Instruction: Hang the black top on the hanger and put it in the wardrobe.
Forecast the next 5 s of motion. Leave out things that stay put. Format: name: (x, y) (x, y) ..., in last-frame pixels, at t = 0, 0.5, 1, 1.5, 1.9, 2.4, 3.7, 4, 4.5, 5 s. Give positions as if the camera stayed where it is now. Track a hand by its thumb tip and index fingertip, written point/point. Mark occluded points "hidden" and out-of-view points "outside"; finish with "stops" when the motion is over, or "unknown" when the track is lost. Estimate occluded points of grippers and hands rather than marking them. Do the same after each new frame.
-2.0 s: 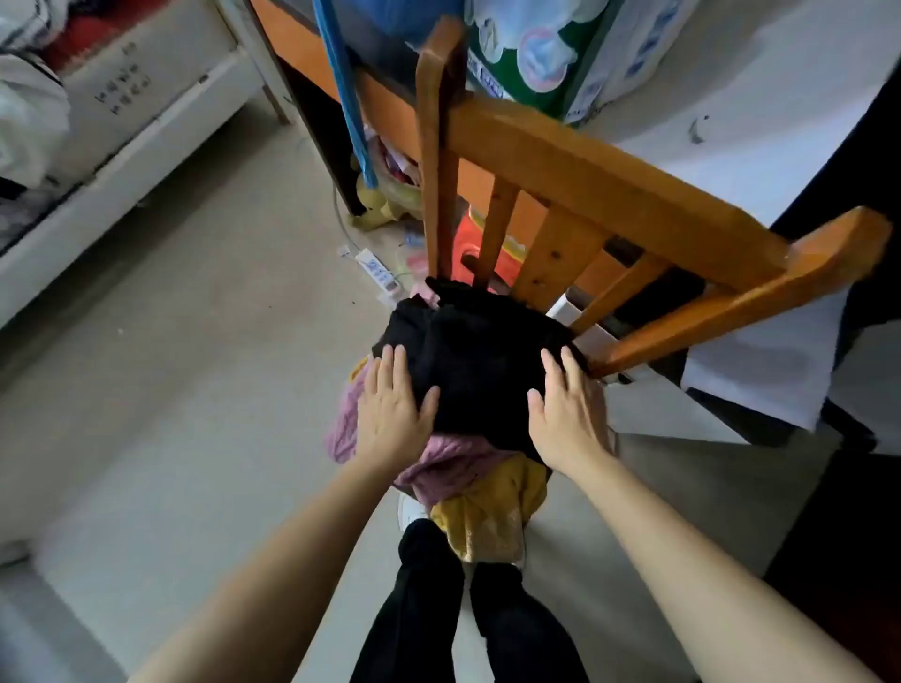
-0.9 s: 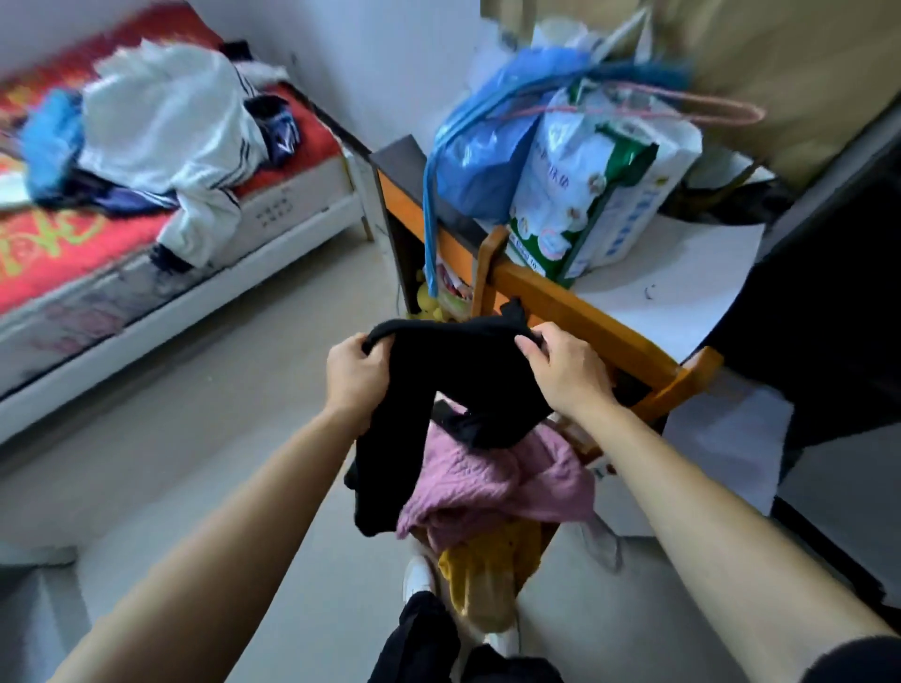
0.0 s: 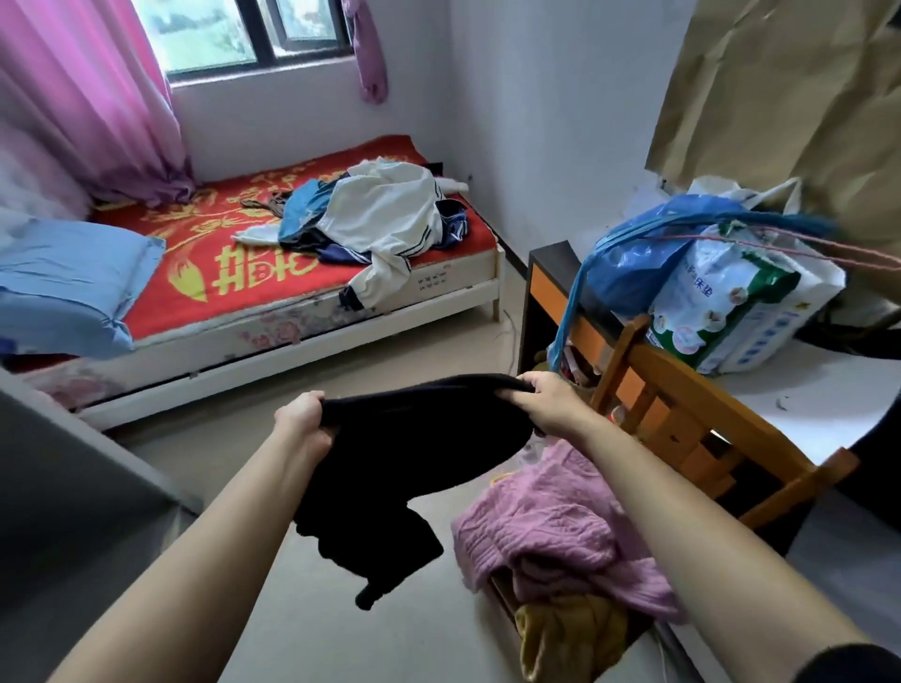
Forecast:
black long-sleeved top: (394, 451) (253, 475) (126, 414) outside outside outside outside outside outside outside
left hand: (329, 395)/(326, 394) (181, 445)/(179, 403) (48, 404)/(58, 390) outside outside outside outside outside outside outside
right hand: (495, 392)/(506, 403) (223, 347)/(226, 367) (191, 270)/(203, 298) outside/(33, 298) outside/(2, 274) outside outside outside outside outside

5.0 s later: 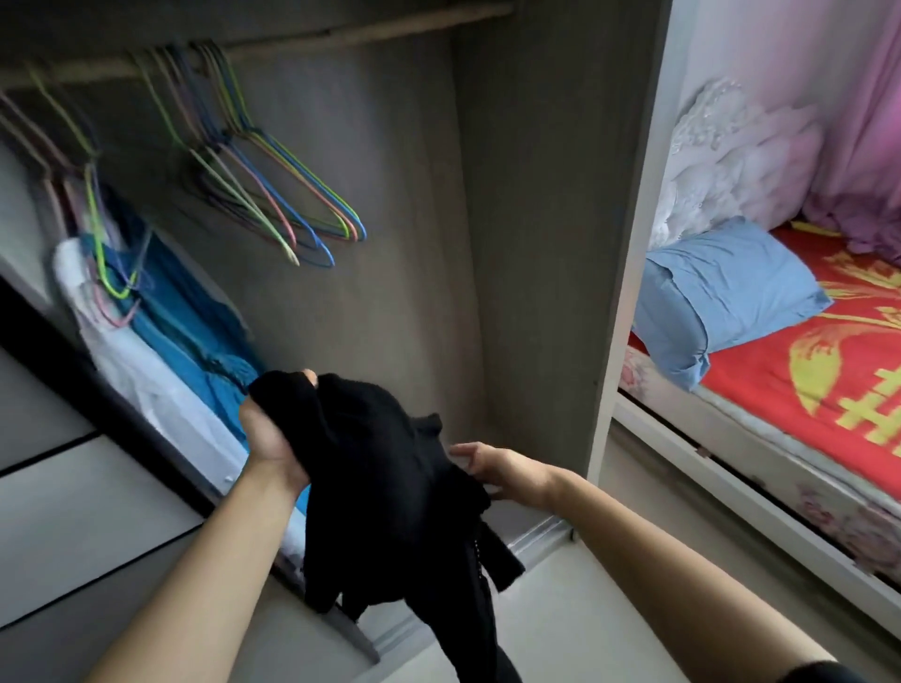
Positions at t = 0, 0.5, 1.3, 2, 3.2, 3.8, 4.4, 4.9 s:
black long-sleeved top: (391, 500) (393, 510) (318, 426) (307, 370) (218, 398) (216, 398) (220, 401) (245, 428)
purple wire hanger: (138, 246) (138, 246) (138, 246) (138, 246) (110, 198) (94, 208) (170, 147) (292, 313)
left hand: (288, 376)/(292, 397) (296, 454)/(320, 428) (300, 360)/(301, 341) (241, 314)/(240, 287) (176, 353)/(171, 328) (177, 352)/(168, 320) (176, 349)/(171, 325) (200, 367)/(194, 342)
right hand: (465, 465)/(444, 464) (430, 413)/(435, 401) (359, 304)/(385, 315) (305, 175)/(300, 195) (112, 227)/(125, 247) (92, 145)/(79, 206) (162, 133)/(153, 160) (258, 279)/(292, 298)

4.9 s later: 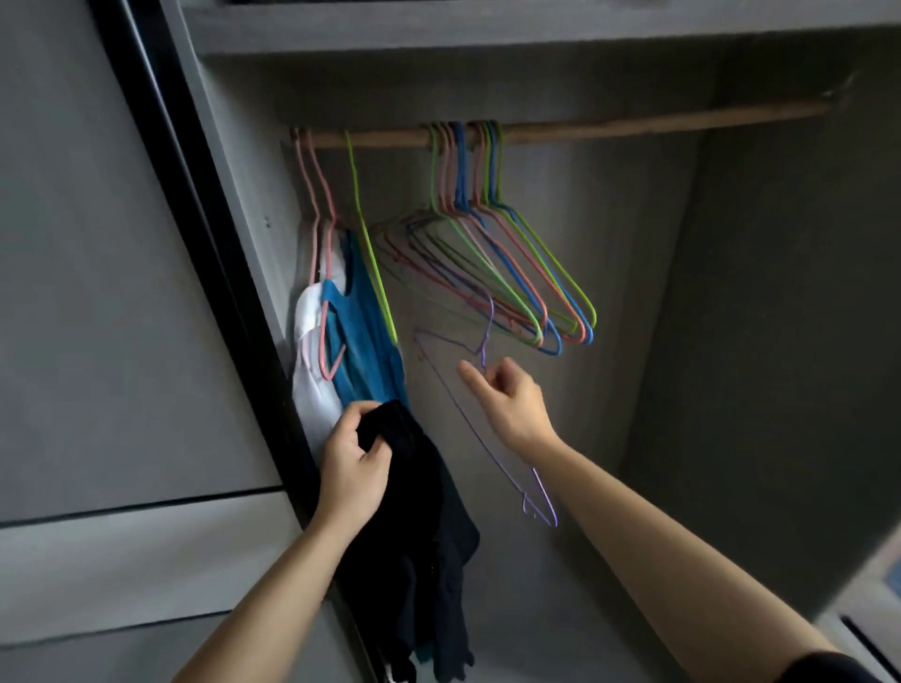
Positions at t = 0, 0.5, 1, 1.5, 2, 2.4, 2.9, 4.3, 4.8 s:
black long-sleeved top: (408, 528) (481, 601) (652, 630) (752, 679) (721, 661) (736, 633) outside outside (835, 650)
purple wire hanger: (481, 401) (635, 592) (775, 618) (860, 620) (844, 606) (880, 643) outside outside outside
left hand: (383, 438)/(390, 416) (470, 488)/(477, 470) (594, 518)/(597, 515) (650, 567)/(650, 546) (636, 516)/(626, 494) (675, 504)/(682, 509) (758, 522)/(754, 520) outside (872, 418)/(847, 412)
right hand: (466, 363)/(490, 389) (611, 559)/(622, 568) (759, 566)/(807, 575) (820, 558)/(868, 571) (792, 540)/(769, 514) (817, 560)/(801, 544) outside outside outside

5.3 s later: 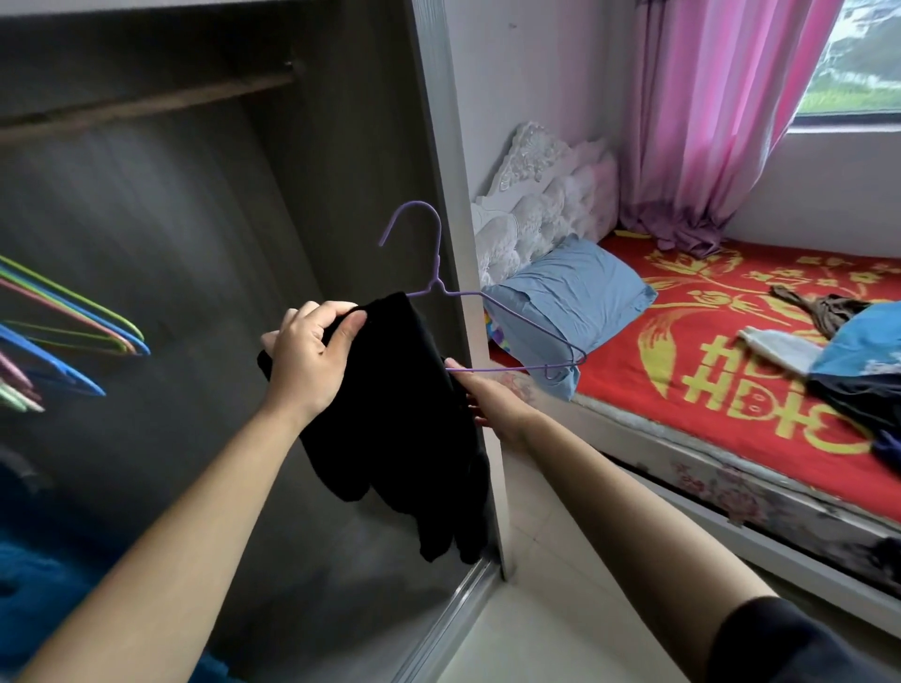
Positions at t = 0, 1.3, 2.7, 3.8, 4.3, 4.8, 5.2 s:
black long-sleeved top: (394, 415) (421, 462) (401, 491) (424, 497) (418, 484) (390, 472) (379, 459)
purple wire hanger: (436, 321) (393, 367) (357, 385) (390, 407) (390, 375) (423, 383) (380, 372)
left hand: (355, 310)/(359, 313) (392, 340)/(389, 374) (349, 357)/(345, 393) (403, 383)/(391, 402) (384, 374)/(383, 358) (343, 345)/(342, 341) (288, 334)/(290, 336)
right hand: (448, 367)/(440, 394) (510, 394)/(499, 380) (515, 418)/(515, 420) (457, 397)/(467, 415) (469, 370)/(463, 371) (447, 378)/(446, 378) (404, 358)/(409, 362)

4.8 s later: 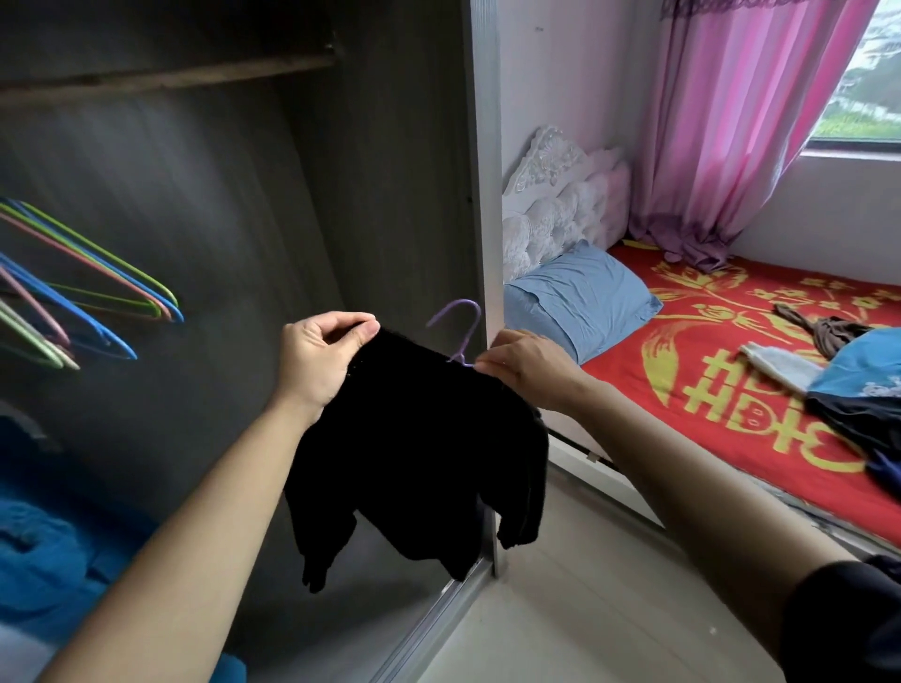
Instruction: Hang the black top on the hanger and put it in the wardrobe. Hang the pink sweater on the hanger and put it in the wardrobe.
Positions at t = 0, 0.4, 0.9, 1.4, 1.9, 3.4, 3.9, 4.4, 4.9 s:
black long-sleeved top: (415, 451) (402, 438) (395, 403) (385, 405) (367, 418) (373, 225) (361, 229) (359, 229) hidden
purple wire hanger: (456, 366) (415, 352) (389, 274) (367, 263) (361, 275) (341, 99) (337, 110) hidden hidden
left hand: (378, 324)/(379, 320) (325, 310)/(328, 311) (312, 301)/(316, 310) (296, 309)/(288, 306) (270, 378)/(289, 347) (338, 196)/(342, 169) (324, 203)/(323, 187) (520, 264)/(526, 228) outside
right hand: (475, 364)/(472, 365) (435, 342)/(437, 346) (421, 260)/(419, 268) (413, 245)/(421, 260) (416, 261)/(428, 265) (368, 120)/(362, 127) (431, 220)/(423, 184) (672, 342)/(694, 306) outside

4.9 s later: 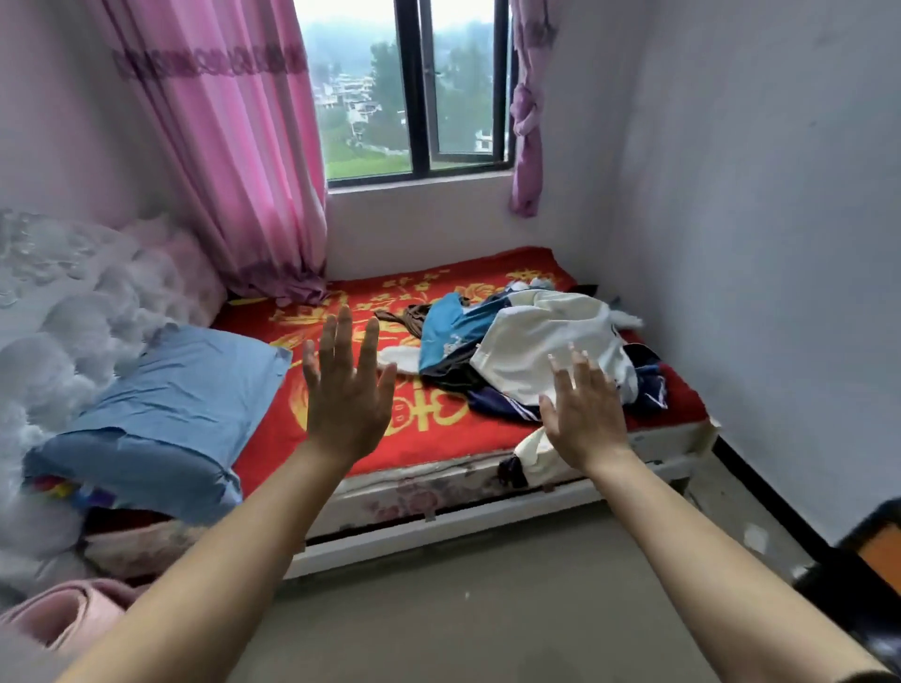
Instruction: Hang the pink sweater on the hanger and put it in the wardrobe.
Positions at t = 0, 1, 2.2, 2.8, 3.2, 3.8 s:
left hand: (391, 368)/(371, 327) outside outside outside outside outside

